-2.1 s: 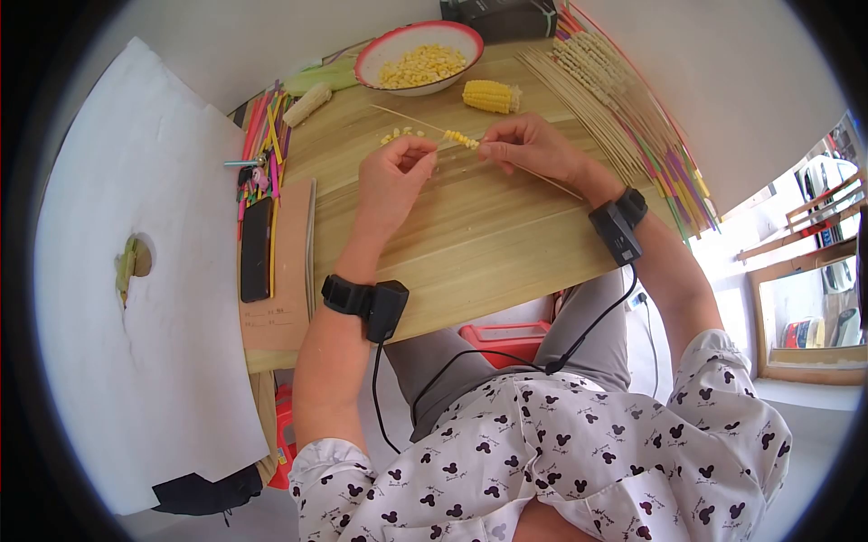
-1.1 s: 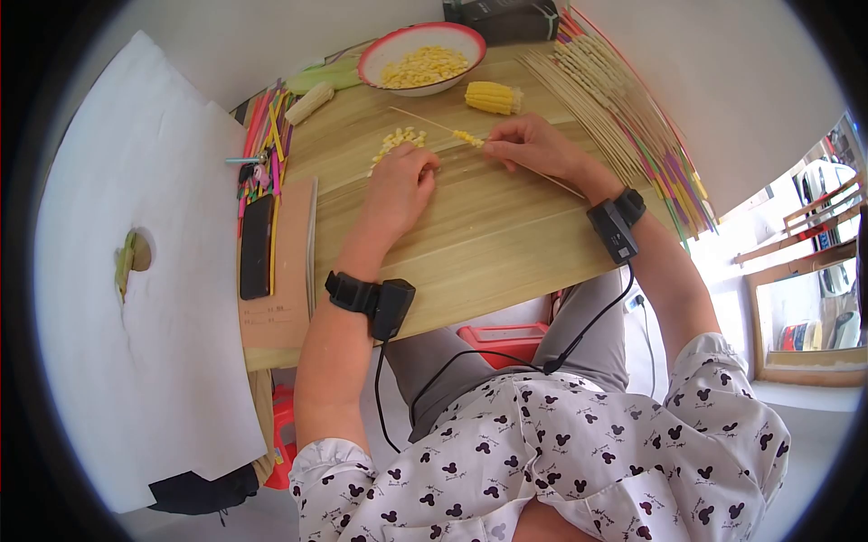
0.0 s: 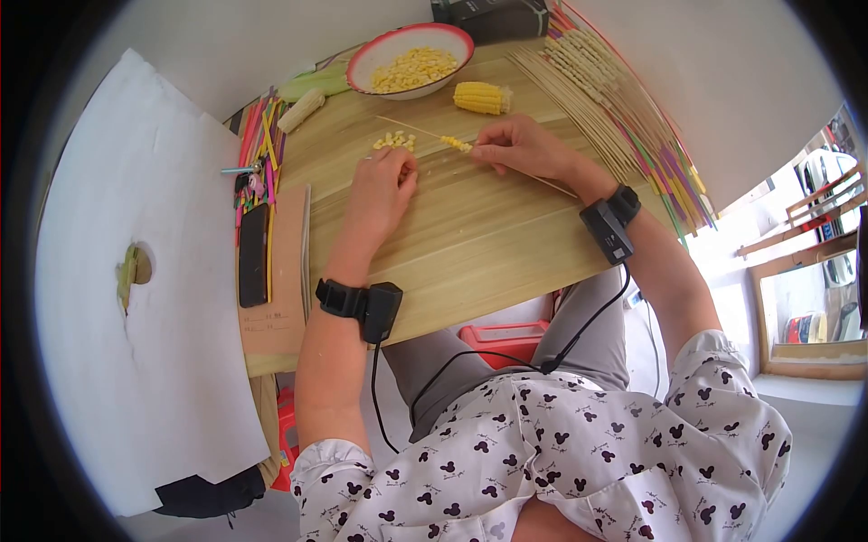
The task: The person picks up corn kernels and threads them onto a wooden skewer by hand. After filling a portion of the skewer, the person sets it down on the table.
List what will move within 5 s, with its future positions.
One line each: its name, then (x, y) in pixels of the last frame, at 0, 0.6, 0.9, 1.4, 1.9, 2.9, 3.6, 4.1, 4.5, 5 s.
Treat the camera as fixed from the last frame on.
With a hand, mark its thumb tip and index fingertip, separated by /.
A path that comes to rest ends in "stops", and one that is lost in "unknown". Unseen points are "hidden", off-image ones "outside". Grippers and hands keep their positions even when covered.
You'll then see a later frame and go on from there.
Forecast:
wooden skewer with corn kernels: (472, 149) (470, 153) (464, 165) stops
yellow corn kernel: hidden (372, 146) (354, 141) stops
left hand: (412, 174)/(409, 166) (373, 151)/(372, 143) (354, 146)/(351, 137) (360, 144)/(358, 134) (355, 143)/(352, 132) (353, 144)/(354, 132) stops
right hand: (474, 155)/(483, 164) (473, 156)/(479, 166) (470, 169)/(476, 177) stops

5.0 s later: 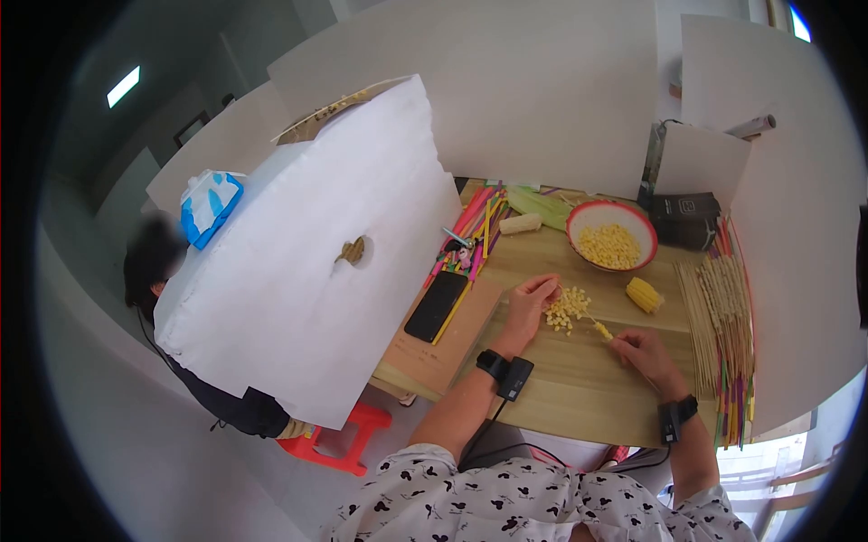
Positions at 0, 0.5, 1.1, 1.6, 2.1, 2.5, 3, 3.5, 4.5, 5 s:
yellow corn kernel: (557, 280) (554, 279) (555, 276) (557, 276) (560, 274) (561, 276) (561, 276) (561, 279) (595, 318) (597, 319)
left hand: (552, 282)/(557, 277) (547, 282)/(552, 275) (547, 279)/(553, 274) (550, 279)/(555, 272) (552, 279)/(556, 271) (553, 281)/(558, 272) (551, 279)/(558, 273) (552, 281)/(559, 277) (589, 318)/(594, 314) (591, 319)/(594, 315)

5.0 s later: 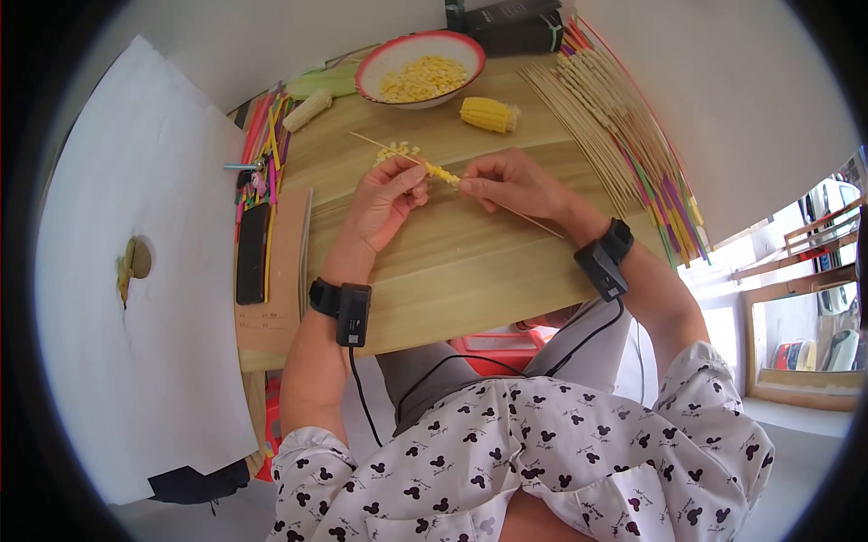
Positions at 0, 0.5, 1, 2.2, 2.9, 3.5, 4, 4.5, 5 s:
wooden skewer with corn kernels: (460, 183) (457, 182) (448, 177) (462, 171) (462, 171) (445, 188) (443, 188) (442, 188) (449, 185)
left hand: (418, 170)/(421, 164) (415, 167)/(417, 163) (405, 164)/(411, 157) (401, 176)/(398, 167) (398, 171)/(394, 166) (326, 151)/(330, 144) (325, 150)/(333, 143) (326, 149)/(333, 140) (330, 148)/(337, 137)

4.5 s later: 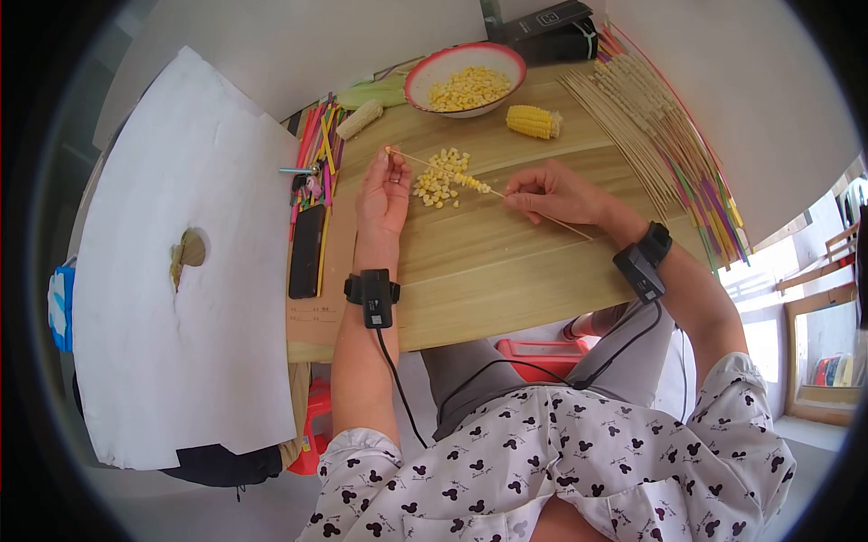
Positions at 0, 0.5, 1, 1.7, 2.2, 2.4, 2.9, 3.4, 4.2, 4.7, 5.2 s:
wooden skewer with corn kernels: (492, 191) (499, 189) (499, 187) (501, 187) (504, 183) (504, 183) (499, 180) (498, 178) (507, 175) (508, 174) (502, 187)
yellow corn kernel: (388, 149) (392, 148) (393, 148) (396, 148) (400, 149) (400, 149) (424, 150) (456, 159) hidden hidden hidden
left hand: (380, 155)/(387, 147) (385, 154)/(390, 144) (383, 153)/(390, 144) (387, 153)/(394, 145) (391, 154)/(399, 148) (392, 153)/(401, 147) (417, 155)/(426, 148) (449, 164)/(460, 157) (455, 182)/(456, 174) (463, 186)/(459, 179) (396, 160)/(392, 150)
right hand: (508, 202)/(513, 211) (513, 199)/(515, 208) (514, 197)/(517, 207) (515, 197)/(518, 207) (517, 191)/(519, 202) (517, 191)/(520, 202) (515, 190)/(517, 201) (513, 187)/(516, 197) (517, 184)/(521, 191) (518, 183)/(523, 192) (516, 196)/(517, 202)

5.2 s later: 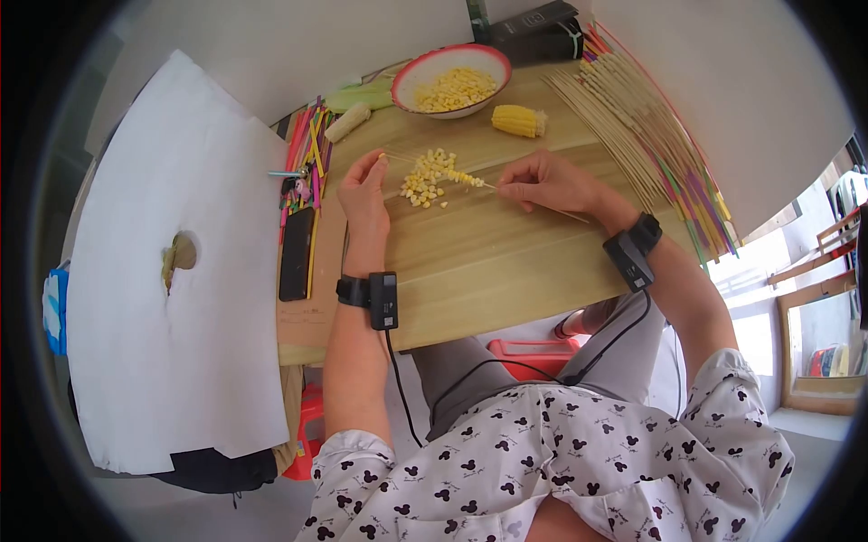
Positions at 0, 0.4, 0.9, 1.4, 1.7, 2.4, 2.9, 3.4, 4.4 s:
yellow corn kernel: (382, 156) (385, 156) (385, 155) (390, 157) (390, 157) (419, 160) (450, 167) hidden hidden
left hand: (384, 162)/(380, 152) (386, 160)/(381, 149) (385, 161)/(383, 151) (386, 166)/(385, 154) (388, 165)/(387, 154) (415, 167)/(417, 155) (447, 176)/(451, 162) (440, 173)/(443, 155) (436, 182)/(432, 178)

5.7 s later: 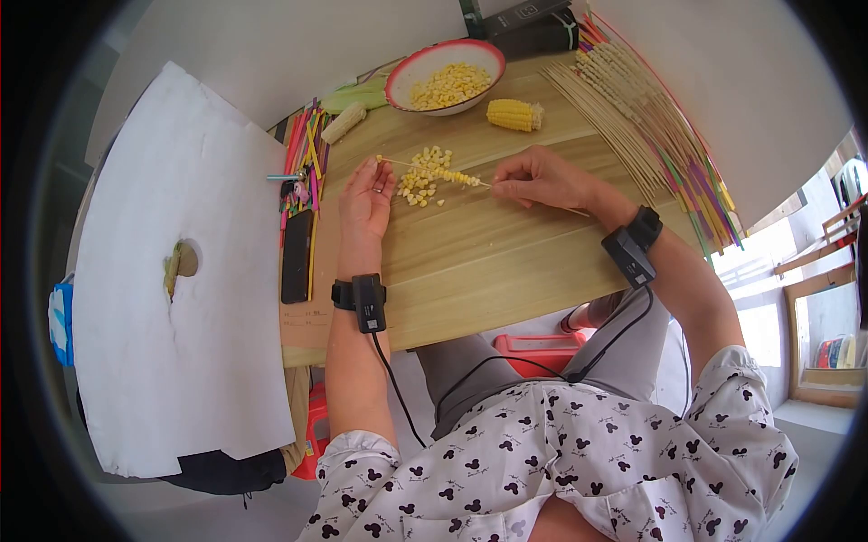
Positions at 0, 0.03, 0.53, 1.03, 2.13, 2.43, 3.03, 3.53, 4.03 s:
yellow corn kernel: (378, 157) (378, 157) (379, 157) (380, 156) (378, 155) (378, 153) (405, 154) (428, 160) hidden
left hand: (370, 163)/(373, 158) (370, 162)/(373, 158) (371, 162)/(373, 157) (375, 162)/(373, 156) (372, 159)/(378, 157) (373, 157)/(379, 155) (394, 157)/(401, 154) (420, 166)/(421, 160) (421, 164)/(422, 158)

